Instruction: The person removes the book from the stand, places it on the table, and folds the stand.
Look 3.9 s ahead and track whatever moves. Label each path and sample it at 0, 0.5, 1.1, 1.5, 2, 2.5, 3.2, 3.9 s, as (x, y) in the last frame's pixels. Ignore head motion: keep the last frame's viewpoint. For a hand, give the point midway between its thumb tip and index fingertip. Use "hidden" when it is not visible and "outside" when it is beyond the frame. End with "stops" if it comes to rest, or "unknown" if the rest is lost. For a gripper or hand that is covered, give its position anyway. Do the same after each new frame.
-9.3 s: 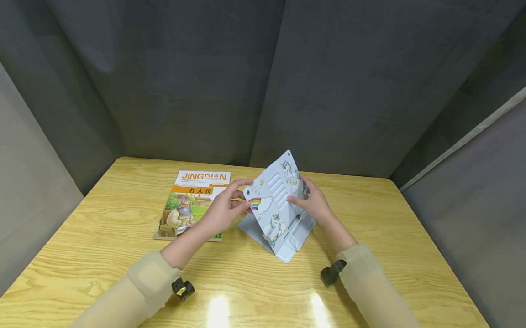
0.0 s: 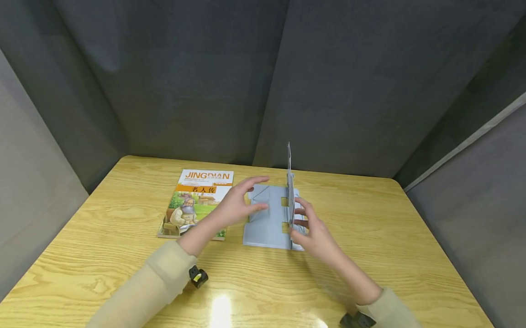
left hand: (277, 191) (273, 196) (271, 201) (271, 204) (273, 206) (274, 208) (274, 211) (272, 206)
right hand: (299, 213) (303, 213) (310, 213) stops

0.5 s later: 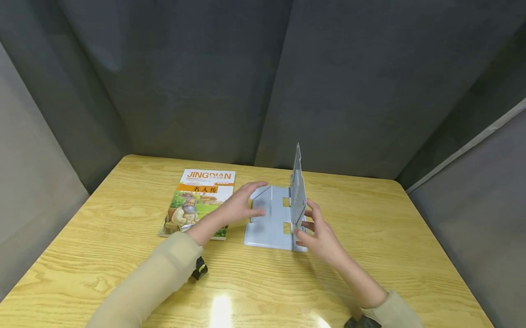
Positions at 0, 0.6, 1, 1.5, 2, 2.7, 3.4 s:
left hand: (275, 196) (272, 201) (273, 204) (275, 206) (275, 209) (276, 211) (274, 207)

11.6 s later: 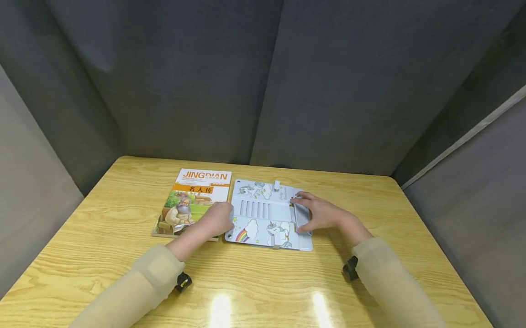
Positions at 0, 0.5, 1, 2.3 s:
left hand: (241, 220) (271, 224) (285, 236) (273, 232)
right hand: (301, 214) (299, 214) (299, 215) (285, 186)

